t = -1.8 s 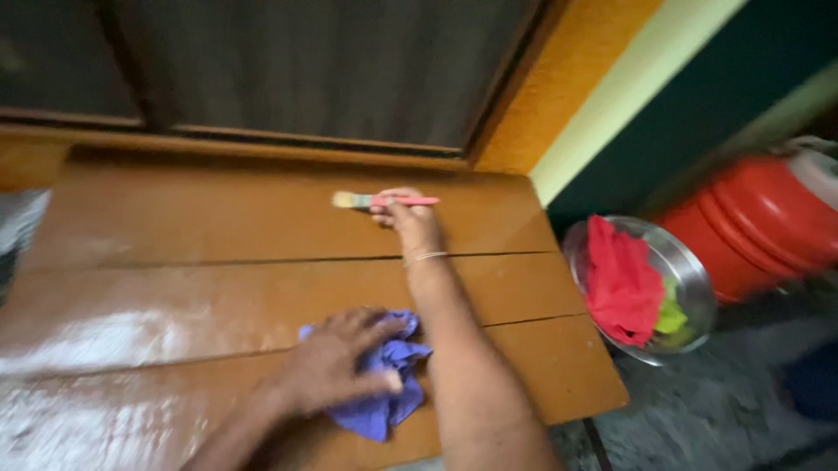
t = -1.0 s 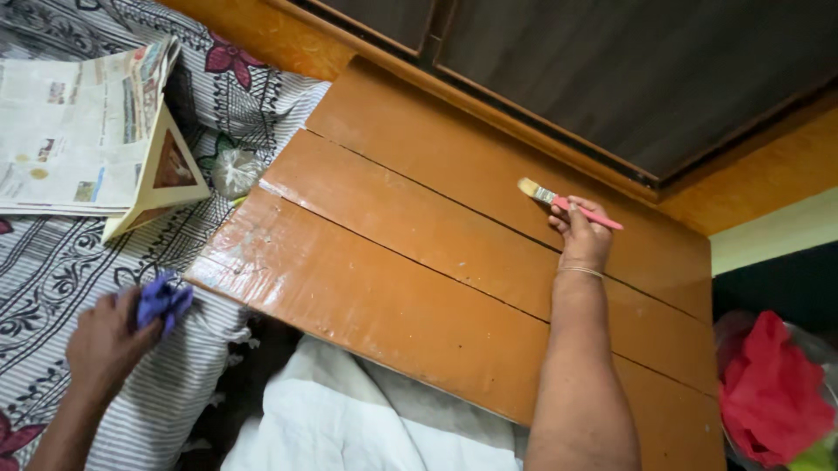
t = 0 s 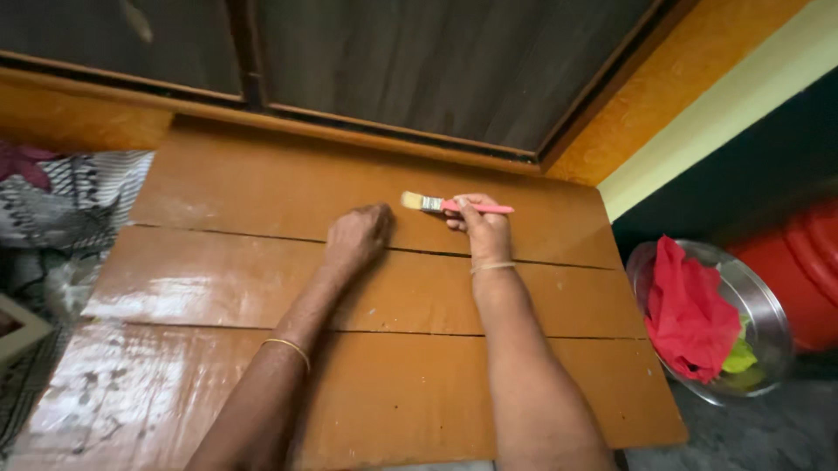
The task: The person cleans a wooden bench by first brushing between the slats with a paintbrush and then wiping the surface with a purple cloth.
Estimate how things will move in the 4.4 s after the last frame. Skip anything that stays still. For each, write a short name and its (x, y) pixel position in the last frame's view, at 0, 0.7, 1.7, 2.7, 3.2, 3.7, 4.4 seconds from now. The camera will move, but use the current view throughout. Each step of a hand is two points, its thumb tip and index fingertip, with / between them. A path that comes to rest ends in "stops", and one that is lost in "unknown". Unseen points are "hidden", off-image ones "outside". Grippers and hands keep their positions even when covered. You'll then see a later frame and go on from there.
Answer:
pink-handled paintbrush: (454, 205) (491, 184) (551, 185) (463, 190) (453, 184) (427, 203) (453, 186)
left hand: (388, 219)/(387, 217) (376, 205)/(369, 208) (368, 208)/(363, 204) (369, 206)/(363, 199) (368, 209)/(363, 205) (368, 203)/(359, 193) (369, 201)/(362, 198)
right hand: (461, 197)/(456, 197) (498, 177)/(493, 177) (561, 177)/(552, 177) (473, 186)/(464, 182) (456, 184)/(448, 183) (439, 199)/(426, 194) (464, 180)/(456, 177)

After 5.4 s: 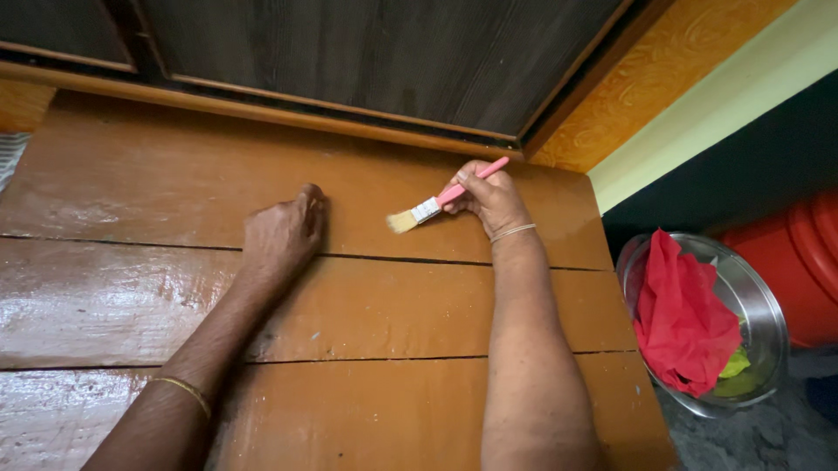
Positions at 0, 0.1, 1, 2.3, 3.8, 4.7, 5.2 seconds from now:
pink-handled paintbrush: (446, 196) (447, 197) (387, 210) (393, 196) (395, 191) (401, 187) (390, 195)
left hand: (319, 203)/(312, 201) (319, 204)/(313, 201) (359, 228)/(355, 213) (349, 228)/(341, 224) (337, 210)/(335, 233) (331, 195)/(321, 177) (334, 220)/(334, 209)
right hand: (461, 172)/(458, 183) (461, 172)/(459, 183) (396, 197)/(390, 200) (407, 195)/(403, 183) (410, 189)/(409, 176) (429, 171)/(424, 170) (418, 178)/(409, 179)

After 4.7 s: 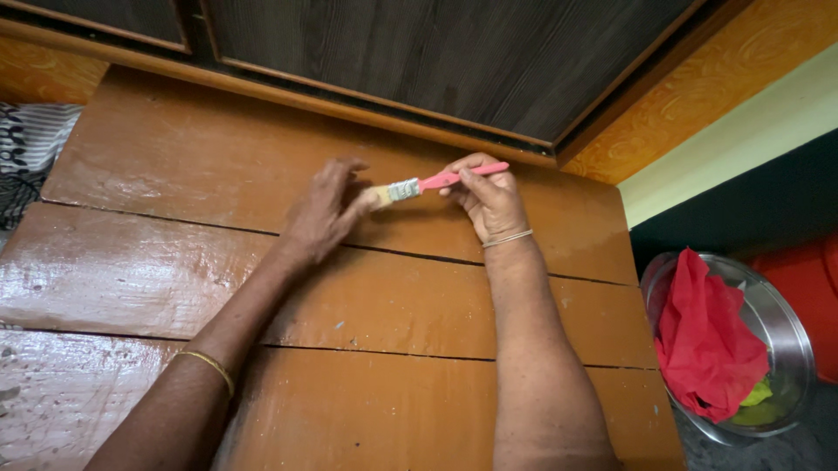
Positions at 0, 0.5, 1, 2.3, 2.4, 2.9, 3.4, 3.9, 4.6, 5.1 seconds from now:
pink-handled paintbrush: (436, 182) (426, 189) (470, 168) (450, 194) (457, 173) (403, 192) (434, 157) (425, 179) (648, 212) (518, 187)
left hand: (367, 184)/(358, 166) (365, 209)/(366, 199) (371, 208)/(354, 213) (374, 203)/(357, 207) (372, 205)/(353, 211) (308, 151)/(309, 164) (291, 147)/(296, 146) (297, 152)/(301, 147) stops
right hand: (466, 168)/(460, 168) (455, 175)/(446, 174) (500, 157)/(495, 154) (474, 176)/(470, 183) (476, 167)/(471, 173) (432, 187)/(420, 184) (458, 156)/(450, 150) (443, 163)/(439, 172) (659, 202)/(655, 197) (528, 171)/(528, 176)

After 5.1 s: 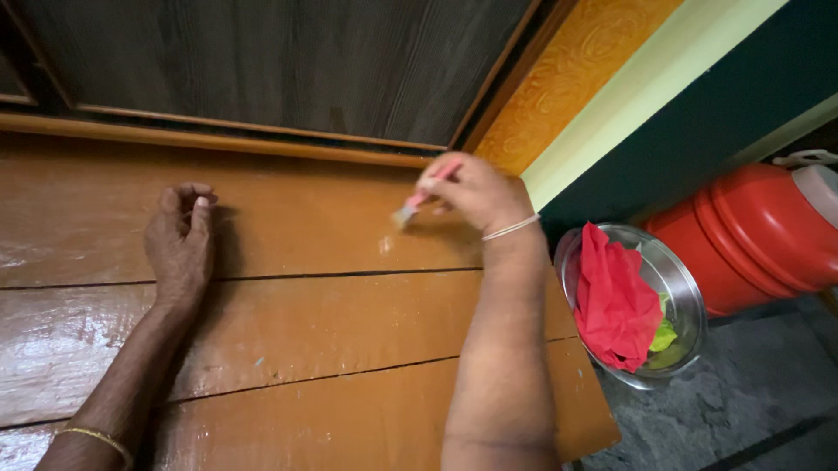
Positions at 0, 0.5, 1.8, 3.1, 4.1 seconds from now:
pink-handled paintbrush: (423, 194) (507, 205) (353, 191) (65, 190) (124, 225)
left hand: (200, 199)/(201, 193) (204, 201)/(204, 196) (214, 200)/(214, 194) (81, 214)/(68, 203) (119, 235)/(128, 268)
right hand: (428, 178)/(430, 183) (510, 189)/(509, 193) (348, 185)/(338, 188) (349, 194)/(336, 185) (345, 196)/(331, 188)

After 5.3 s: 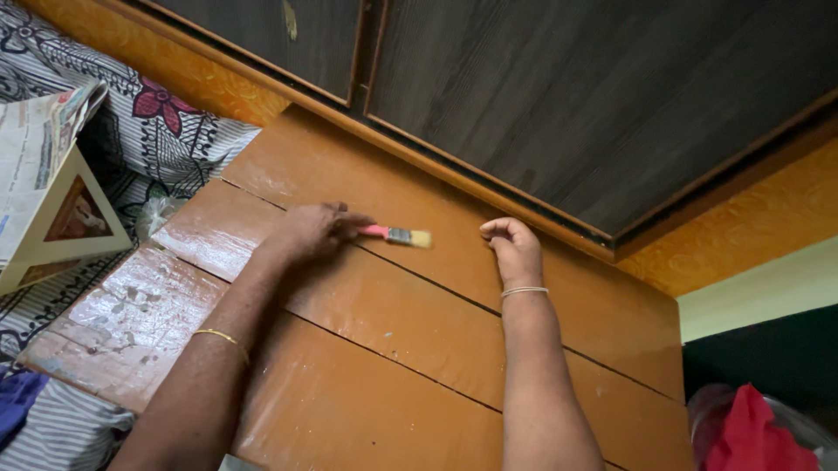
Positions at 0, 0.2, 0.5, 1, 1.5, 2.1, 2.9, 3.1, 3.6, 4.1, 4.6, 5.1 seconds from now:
pink-handled paintbrush: (376, 232) (338, 204) (269, 168) (364, 232) (311, 185) (349, 190) (431, 225) (412, 229) (407, 237) (420, 236) (475, 211) (424, 254)
left hand: (350, 232)/(366, 219) (312, 213)/(334, 202) (258, 177)/(257, 168) (337, 215)/(356, 211) (303, 208)/(291, 203) (343, 211)/(357, 196) (355, 211)/(360, 191) (341, 201)/(342, 179) (391, 240)/(383, 213) (377, 230)/(384, 220) (363, 210)/(360, 199) (359, 209)/(359, 197)
right hand: (493, 239)/(486, 228) (492, 237)/(484, 227) (491, 236)/(484, 227) (493, 236)/(486, 227) (491, 235)/(484, 226) (471, 237)/(463, 229) (433, 242)/(432, 225) (423, 249)/(422, 229) (432, 242)/(430, 233) (429, 246)/(424, 238) (478, 215)/(478, 205) (442, 236)/(432, 246)

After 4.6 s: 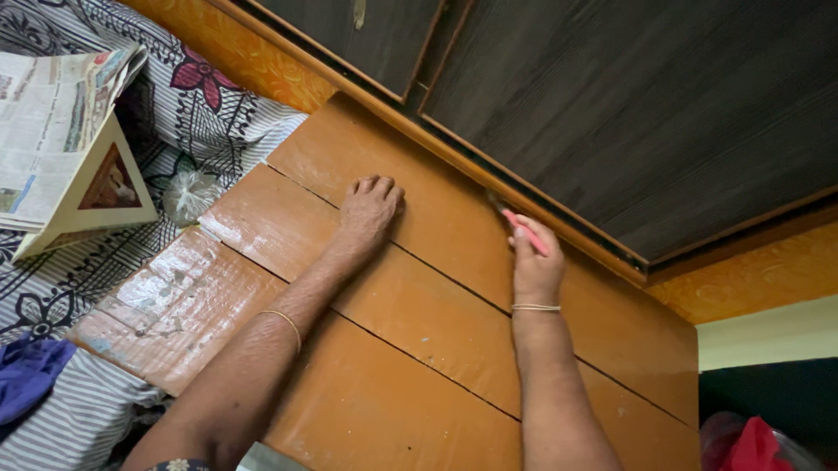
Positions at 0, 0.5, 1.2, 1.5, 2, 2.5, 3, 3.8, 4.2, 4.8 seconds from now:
pink-handled paintbrush: (516, 222) (463, 261) (468, 248) (463, 270) (626, 413) outside outside outside outside outside
left hand: (399, 206)/(397, 195) (395, 205)/(396, 193) (389, 212)/(396, 195) (383, 214)/(394, 196) (374, 226)/(379, 214) (365, 234)/(374, 217) (357, 234)/(368, 220) (358, 228)/(362, 222) (355, 228)/(362, 221) (362, 232)/(361, 226)
right hand: (518, 227)/(519, 216) (483, 244)/(471, 254) (478, 256)/(472, 252) (478, 279)/(472, 276) (636, 425)/(632, 416) outside outside outside outside outside

